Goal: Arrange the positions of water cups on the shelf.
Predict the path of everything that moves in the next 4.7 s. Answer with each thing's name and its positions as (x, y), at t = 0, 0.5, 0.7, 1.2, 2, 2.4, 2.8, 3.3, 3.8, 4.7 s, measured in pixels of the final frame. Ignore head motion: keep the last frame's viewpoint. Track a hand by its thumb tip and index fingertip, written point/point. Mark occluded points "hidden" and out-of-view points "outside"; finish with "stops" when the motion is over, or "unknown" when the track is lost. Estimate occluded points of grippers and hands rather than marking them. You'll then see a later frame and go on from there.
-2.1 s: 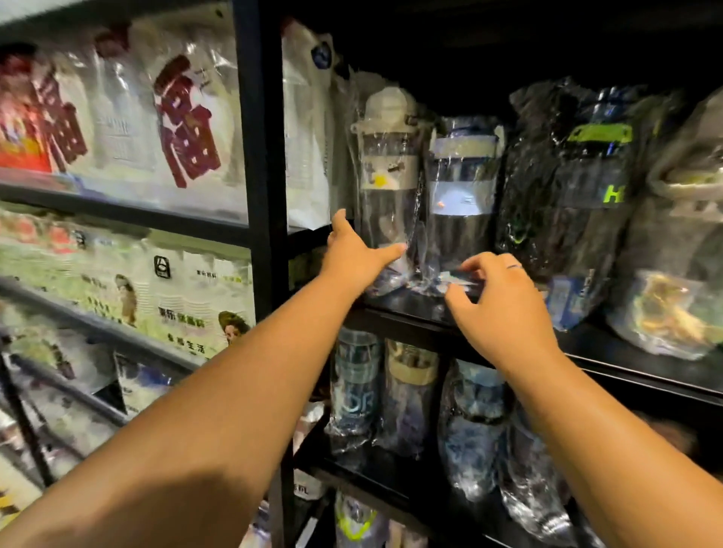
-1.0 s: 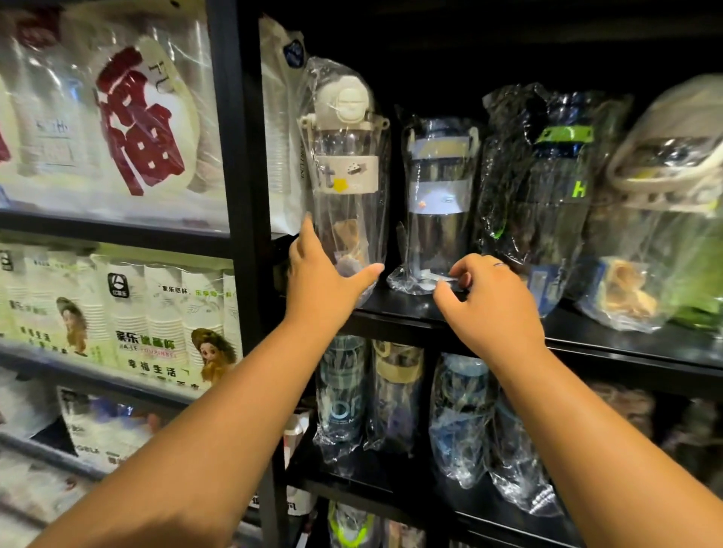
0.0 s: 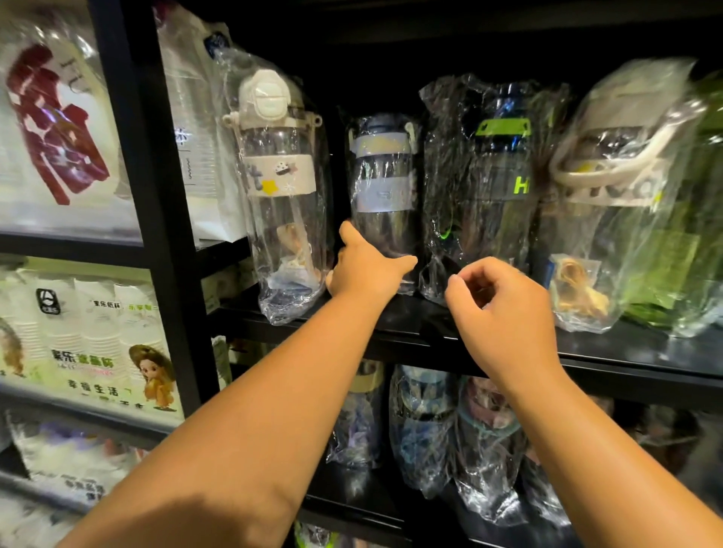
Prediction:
clear bottle with navy lid and pale blue band: (384, 198) (382, 201) (380, 200) (374, 203) (369, 208) stops
black Hi bottle with lime latch: (497, 192) (497, 192) (497, 192) (497, 192) (495, 197) (492, 199) (491, 200) (485, 224) stops
beige rabbit bottle with carry handle: (608, 201) (608, 201) (608, 201) (608, 201) (603, 198) (602, 196) (602, 198) (593, 209) stops
green bottle with lime loop handle: (683, 220) (683, 220) (683, 220) (683, 220) (683, 220) (683, 220) (683, 220) (683, 220) (700, 193) (705, 203)
left hand: (416, 256)/(343, 223) (413, 262)/(347, 223) (412, 265)/(342, 224) (415, 271)/(326, 220) (521, 277)/(435, 220) (515, 272)/(438, 214) (513, 276)/(438, 214) (548, 292)/(488, 233) outside/(673, 234) outside/(653, 246)
right hand: (454, 276)/(455, 293) (458, 276)/(459, 293) (460, 276)/(462, 293) (474, 279)/(471, 292) (550, 272)/(623, 237) (550, 276)/(614, 252) (551, 280)/(617, 249) (689, 306)/outside outside outside

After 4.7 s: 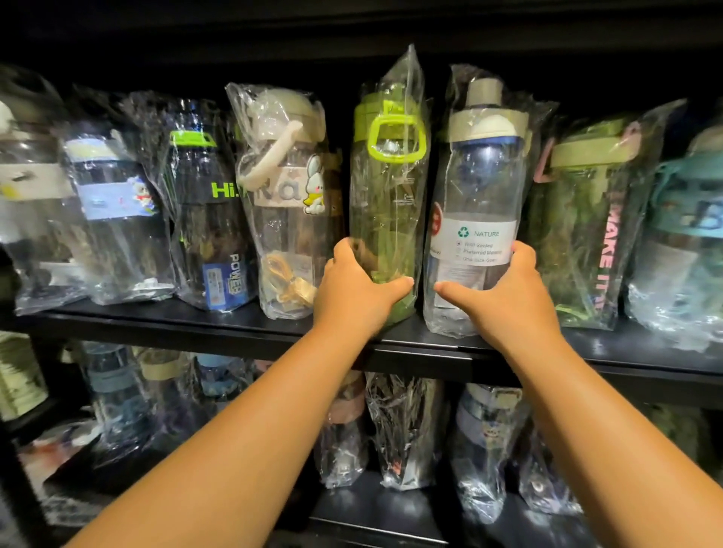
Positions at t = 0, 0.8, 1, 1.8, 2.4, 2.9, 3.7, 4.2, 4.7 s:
green MAKE IT bottle with pink latch: (585, 224) (585, 224) (585, 224) (569, 220) (587, 225) (593, 228) (609, 229) stops
teal bear bottle: (687, 237) (687, 237) (687, 237) (693, 222) outside (719, 233) stops
left hand: (411, 274)/(355, 239) (457, 311)/(398, 248) (612, 344)/(565, 276) (617, 277)/(524, 248) (637, 293)/(541, 245) (647, 298)/(542, 234) outside outside outside
right hand: (436, 284)/(499, 246) (525, 302)/(574, 265) (633, 310)/(701, 273) (647, 285)/(715, 259) (684, 303)/outside (675, 310)/(721, 273) outside outside outside

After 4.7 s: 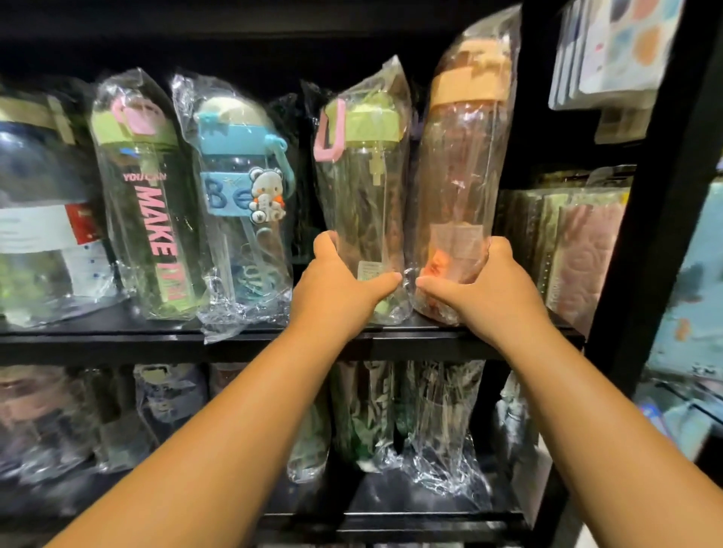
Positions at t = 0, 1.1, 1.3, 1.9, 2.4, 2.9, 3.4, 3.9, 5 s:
clear green-lidded bottle with pink loop: (367, 203) (367, 297) stops
tall orange bottle: (461, 181) (447, 296) (447, 296) (447, 296) (447, 296) (447, 296) (447, 296) hidden hidden
pink bottle with pink band and gray latch: (234, 402) (234, 402) (234, 402) (234, 402) (234, 402) (234, 402) (234, 402) (234, 402) (248, 387)
olive green bottle with green band: (311, 441) (311, 441) (311, 441) (311, 441) (311, 441) (311, 441) (311, 441) (310, 388) (321, 404)
dark bottle with lime collar and green insert: (367, 412) (367, 412) (367, 412) (363, 383) (369, 391) (380, 401) stops
smoky black bottle: (444, 424) (444, 424) (447, 399) (460, 400) (462, 399) (463, 402) (431, 427) stops
left hand: (398, 270)/(331, 228) (394, 476)/(336, 435) (390, 478)/(335, 440) (390, 439)/(349, 448) (397, 452)/(355, 449) (400, 486)/(351, 447) (265, 479)/(223, 446) (259, 489)/(222, 443) (273, 441)/(234, 437)
right hand: (416, 278)/(468, 248) (418, 448)/(479, 411) (411, 439)/(461, 412) (425, 450)/(465, 432) (424, 450)/(466, 432) (425, 461)/(483, 425) (272, 517)/(318, 459) (279, 442)/(314, 439) (291, 462)/(347, 438)

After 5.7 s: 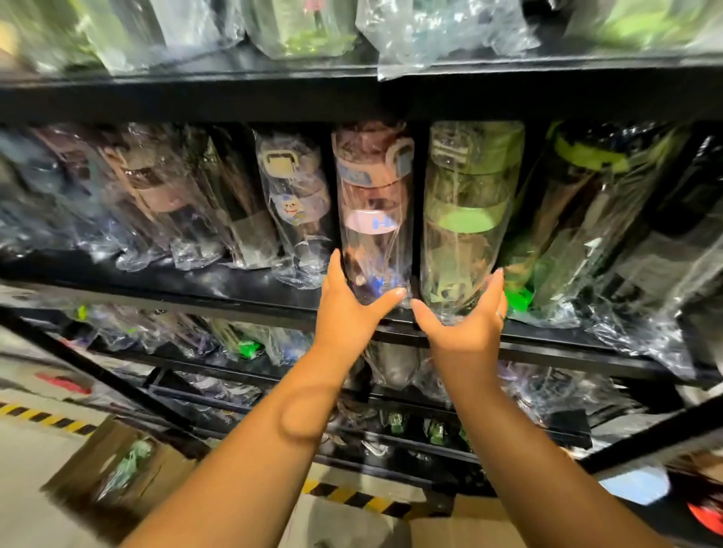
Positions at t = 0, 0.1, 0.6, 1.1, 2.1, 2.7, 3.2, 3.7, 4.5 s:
pink bottle with peach strap: (160, 194) (160, 194) (160, 194) (160, 194) (160, 194) (160, 194) (160, 194) (179, 188) (175, 207)
smoky brown bottle in loose wrap: (235, 198) (235, 198) (235, 198) (235, 198) (249, 194) (231, 206) (233, 215) stops
navy bottle with cartoon band: (298, 206) (298, 206) (298, 206) (309, 201) (316, 214) (307, 221) (284, 221) stops
left hand: (401, 287)/(350, 259) (368, 295)/(335, 270) (258, 265)/(214, 241) (258, 262)/(218, 232) (273, 246)/(245, 241) (256, 270)/(230, 239) (135, 262)/(109, 247) (134, 256)/(116, 228) (154, 236)/(133, 237)
right hand: (415, 306)/(493, 273) (420, 330)/(483, 292) (280, 280)/(335, 255) (285, 246)/(328, 253) (282, 263)/(346, 250) (270, 279)/(344, 256) (159, 293)/(191, 261) (168, 233)/(209, 243) (157, 255)/(202, 240)

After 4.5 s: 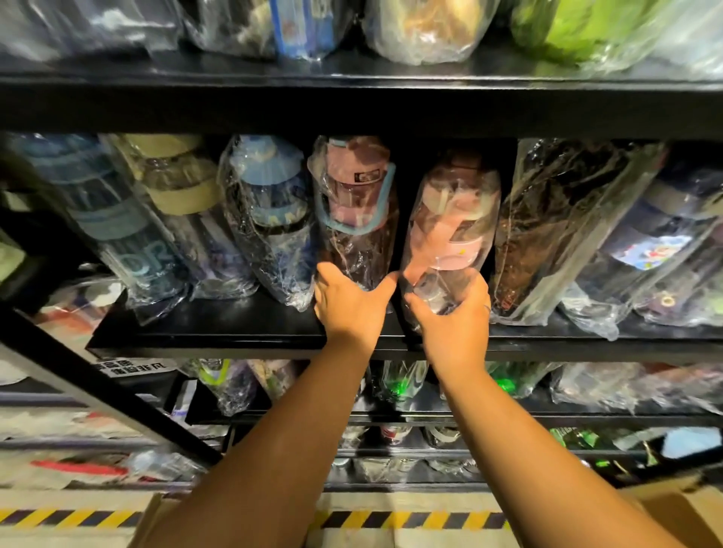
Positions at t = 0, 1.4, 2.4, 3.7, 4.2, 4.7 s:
dark blue lettered bottle: (113, 224) (113, 224) (113, 224) (113, 224) (120, 211) (131, 211)
clear bottle with khaki lid and purple R: (190, 215) (190, 215) (196, 207) (194, 223) (188, 231) (188, 231)
pink bottle with blue handle: (354, 215) (365, 240) stops
pink bottle with peach strap: (450, 235) (398, 304) stops
left hand: (396, 272)/(342, 274) (310, 308)/(283, 290) (238, 274)/(181, 262) (237, 288)/(196, 280) (169, 279)/(116, 270) (180, 264)/(130, 257)
right hand: (408, 295)/(458, 271) (379, 351)/(395, 320) (266, 265)/(315, 268) (253, 289)/(292, 276) (240, 298)/(301, 267) (247, 299)/(295, 269)

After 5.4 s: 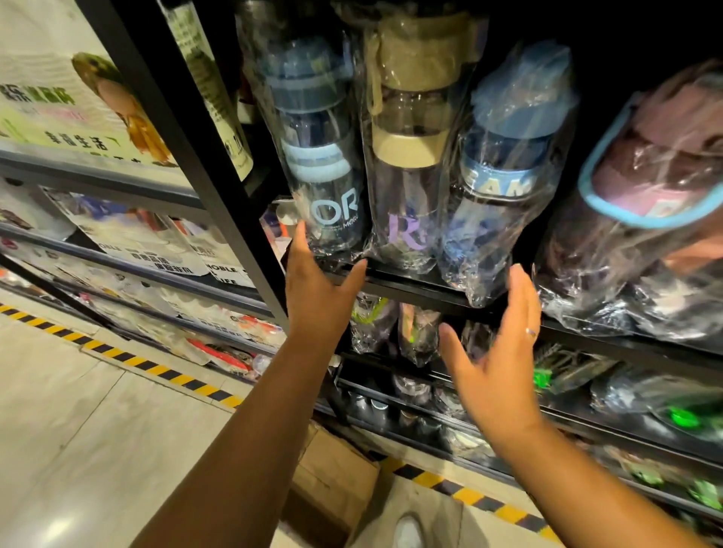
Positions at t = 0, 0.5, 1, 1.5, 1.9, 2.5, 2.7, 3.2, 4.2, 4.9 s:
dark blue lettered bottle: (314, 153) (309, 171) (309, 171) hidden hidden hidden hidden hidden hidden hidden
purple bottle with lime handle: (372, 322) (372, 322) (367, 301) (370, 292) (363, 295) (351, 306) stops
slim pink bottle with strap and green insert: (419, 333) (419, 333) (424, 321) (425, 308) (416, 313) (403, 317) stops
dark bottle with purple insert: hidden (493, 342) (493, 342) (493, 342) (493, 342) (493, 342) (496, 335) (481, 330) (456, 339) (456, 339)
dark lettered bottle with green insert: hidden (563, 361) (563, 361) (563, 361) (563, 361) (563, 361) (579, 355) (566, 353) (537, 358) (537, 358)
clear gray wrapped bottle: hidden (637, 389) (637, 389) (637, 389) (637, 389) (637, 389) (637, 389) (637, 389) (637, 389) (624, 368)
translucent bottle with green insert: hidden (711, 415) (711, 415) (711, 415) (711, 415) (711, 415) (711, 415) (711, 415) (711, 415) outside
left hand: (363, 262)/(301, 224) (386, 370)/(346, 335) (388, 343)/(353, 315) (381, 332)/(359, 315) (381, 340)/(358, 321) (475, 400)/(442, 357) (496, 379)/(463, 343) (493, 364)/(464, 343) (596, 453)/(566, 400) (646, 407)/(606, 375)
right hand: (441, 318)/(509, 268) (430, 408)/(459, 363) (397, 353)/(439, 340) (397, 339)/(423, 334) (392, 355)/(429, 337) (514, 390)/(569, 394) (518, 373)/(563, 375) (515, 368)/(547, 371) (668, 480)/(710, 476) (675, 411)/outside

